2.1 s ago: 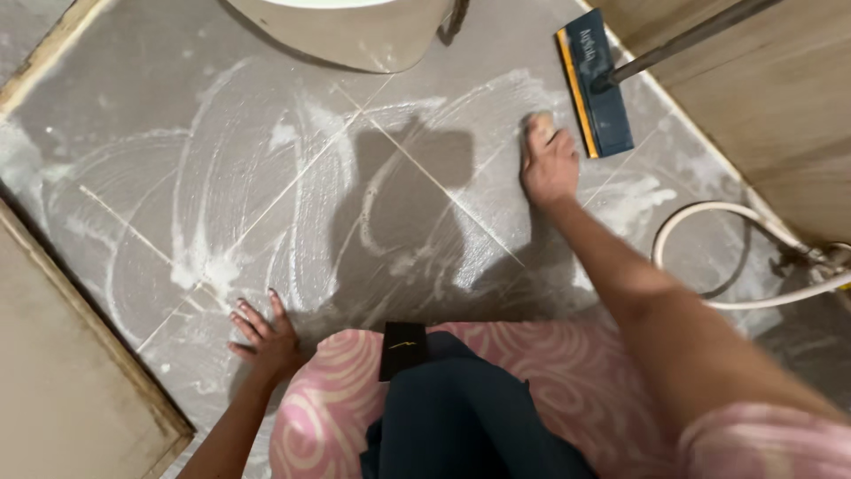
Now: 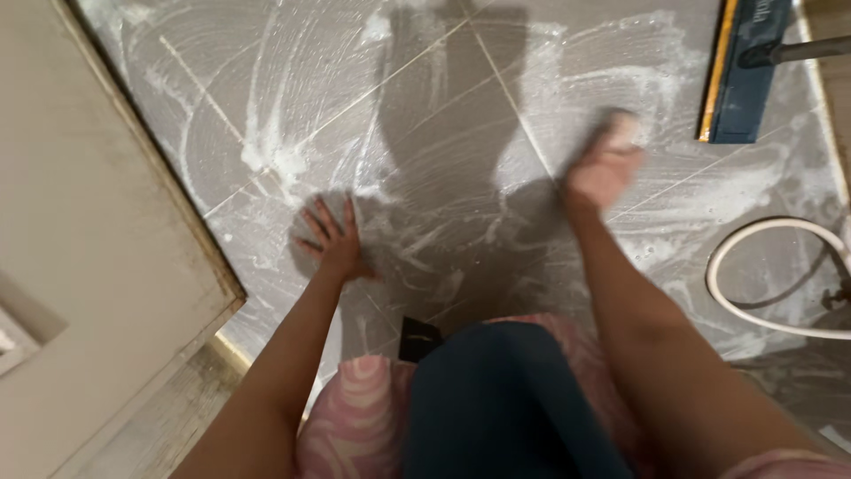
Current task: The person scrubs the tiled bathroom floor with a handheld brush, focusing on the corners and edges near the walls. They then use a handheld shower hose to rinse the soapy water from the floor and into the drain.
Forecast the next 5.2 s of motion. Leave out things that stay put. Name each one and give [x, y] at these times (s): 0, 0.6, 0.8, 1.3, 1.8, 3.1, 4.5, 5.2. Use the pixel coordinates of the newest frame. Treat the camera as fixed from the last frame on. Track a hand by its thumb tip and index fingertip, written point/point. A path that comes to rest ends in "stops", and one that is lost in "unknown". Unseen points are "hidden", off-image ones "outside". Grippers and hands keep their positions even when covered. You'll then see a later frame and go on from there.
small handheld scrub brush: [621, 133] [545, 189] [375, 285] [600, 250] [621, 309] [471, 193] [536, 327] [536, 327]
left hand: [383, 281]/[343, 197] [384, 277]/[344, 195] [370, 295]/[342, 211] [357, 331]/[355, 245] [357, 336]/[354, 248] [364, 343]/[349, 268] outside/[695, 478] unknown
right hand: [574, 147]/[611, 137] [519, 195]/[536, 182] [394, 287]/[401, 269] [565, 236]/[583, 227] [594, 284]/[608, 291] [473, 207]/[474, 183] outside unknown

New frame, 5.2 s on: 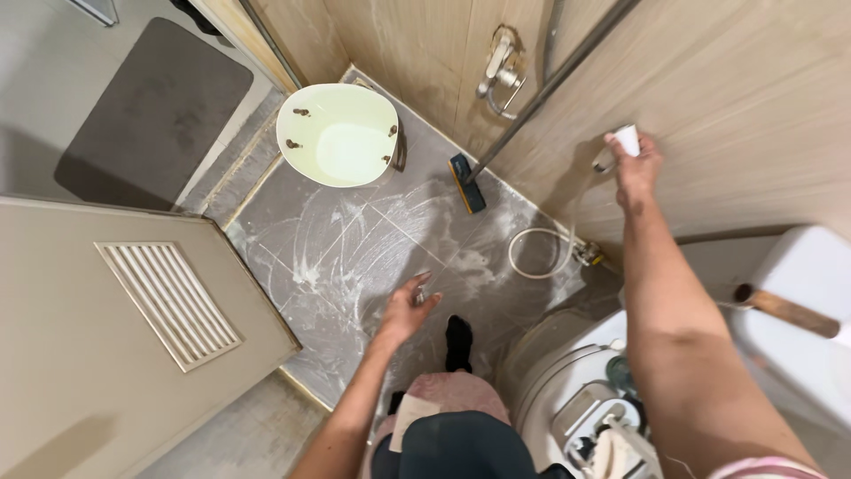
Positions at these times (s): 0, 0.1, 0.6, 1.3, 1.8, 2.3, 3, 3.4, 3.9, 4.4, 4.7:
white handheld sprayer with hose: [624, 142] [618, 145] [680, 182] [601, 368] [604, 398] [624, 387] [612, 351] [644, 373] [625, 396] [562, 398] [526, 394]
left hand: [439, 298]/[427, 273] [439, 297]/[426, 270] [438, 290]/[426, 262] [398, 250]/[405, 213] [468, 273]/[478, 234] [515, 279]/[520, 241] [496, 288]/[497, 252] [485, 292]/[485, 254] [497, 302]/[500, 262] [482, 293]/[497, 256] [459, 280]/[482, 250]
right hand: [609, 138]/[622, 134] [604, 142]/[616, 137] [668, 168]/[677, 169] [586, 357]/[593, 369] [592, 393]/[604, 397] [612, 382]/[614, 390] [604, 361]/[617, 361] [635, 380]/[645, 380] [612, 400]/[613, 404] [551, 401]/[561, 404] [513, 394]/[519, 401]

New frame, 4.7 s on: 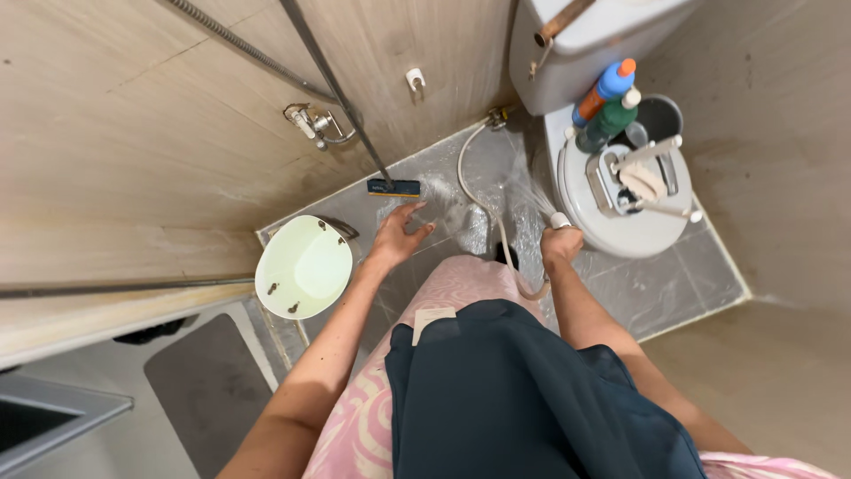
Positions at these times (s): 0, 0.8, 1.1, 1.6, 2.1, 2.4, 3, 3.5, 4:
white handheld sprayer with hose: [560, 222] [565, 282] [601, 319] [667, 345] [740, 313] [760, 290] [769, 265] [782, 238] [791, 212]
left hand: [433, 227]/[423, 202] [479, 240]/[478, 212] [493, 244]/[493, 216] [578, 257]/[585, 228] [702, 248]/[704, 222] [766, 235]/[772, 209] [732, 205]/[732, 176] [754, 179]/[759, 150] [821, 167]/[814, 133]
right hand: [550, 231]/[559, 229] [552, 278]/[554, 279] [588, 305]/[588, 307] [656, 324]/[655, 326] [726, 295]/[723, 297] [745, 278]/[742, 280] [755, 256]/[754, 259] [765, 232]/[767, 236] [776, 210]/[772, 210]

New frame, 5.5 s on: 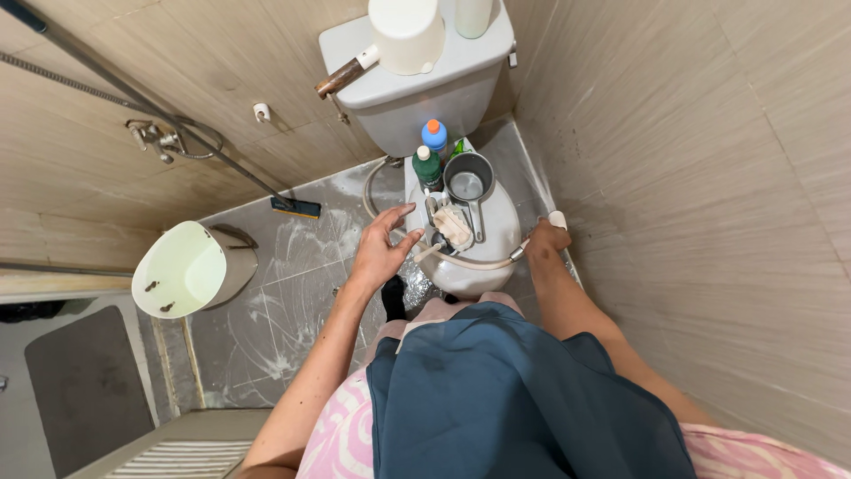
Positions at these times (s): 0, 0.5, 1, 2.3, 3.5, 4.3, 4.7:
white handheld sprayer with hose: [556, 221] [557, 211] [558, 210] [558, 236] [517, 296] [495, 311] [488, 331]
left hand: [421, 233]/[413, 204] [414, 240]/[405, 213] [410, 241]/[400, 214] [417, 241]/[408, 214] [356, 227]/[367, 200] [384, 257]/[401, 232] [401, 272]/[420, 248]
right hand: [544, 224]/[544, 223] [544, 215]/[543, 213] [546, 210]/[546, 209] [547, 233]/[544, 236] [509, 284]/[505, 290] [486, 303]/[487, 314] [479, 320]/[478, 331]

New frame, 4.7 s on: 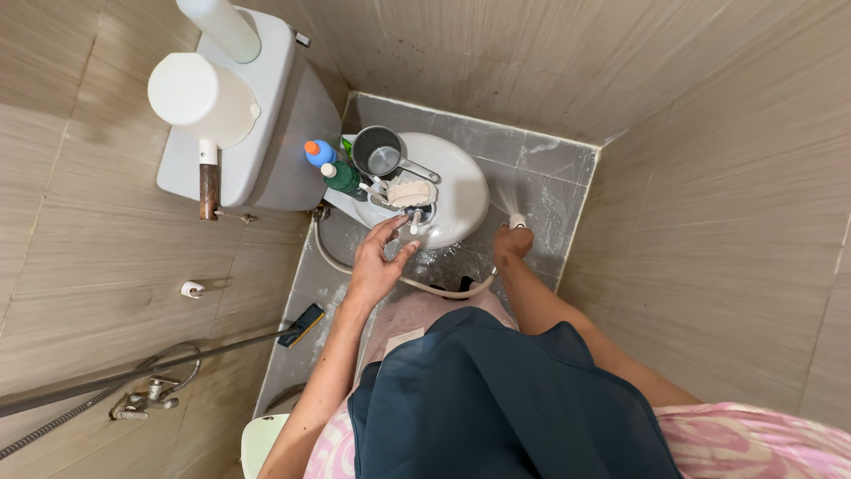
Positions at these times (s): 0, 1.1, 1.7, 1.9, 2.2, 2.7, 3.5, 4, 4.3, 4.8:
white handheld sprayer with hose: [517, 222] [509, 221] [504, 227] [503, 234] [497, 247] [492, 252] [486, 266] [492, 270] [493, 277] [517, 297]
left hand: [416, 245]/[406, 215] [403, 214]/[409, 183] [407, 217]/[418, 187] [426, 222]/[438, 191] [443, 231]/[458, 200] [425, 239]/[441, 208] [402, 239]/[417, 208] [422, 251]/[439, 220] stops
right hand: [504, 224]/[511, 231] [497, 222]/[505, 230] [492, 226]/[499, 234] [491, 233]/[496, 242] [487, 247]/[492, 256] [480, 251]/[487, 260] [472, 267]/[476, 272] [477, 270]/[482, 276] [478, 277]/[484, 281] [503, 289]/[506, 298]

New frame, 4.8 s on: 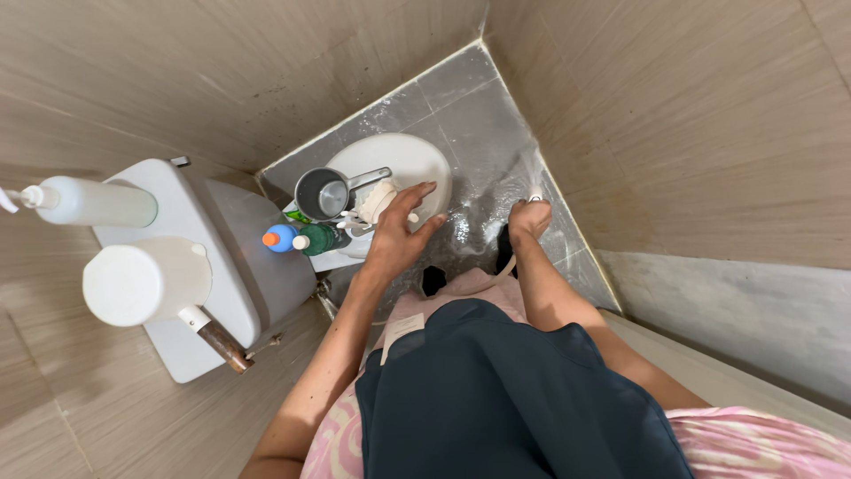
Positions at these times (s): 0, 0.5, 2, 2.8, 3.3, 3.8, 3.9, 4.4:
white handheld sprayer with hose: [536, 196] [555, 227] [525, 160] [490, 162] [475, 193] [471, 211] [466, 214] [427, 248]
left hand: [443, 219]/[432, 184] [446, 226]/[436, 190] [434, 214]/[411, 192] [403, 278]/[371, 277] [435, 333]/[407, 340] [518, 385]/[490, 397] [523, 394]/[496, 408] [531, 419]/[510, 438]
right hand: [520, 201]/[529, 205] [539, 228]/[544, 233] [513, 165]/[516, 170] [483, 169]/[485, 171] [472, 203]/[473, 204] [470, 225]/[471, 224] [465, 229]/[467, 228] [427, 263]/[431, 260]

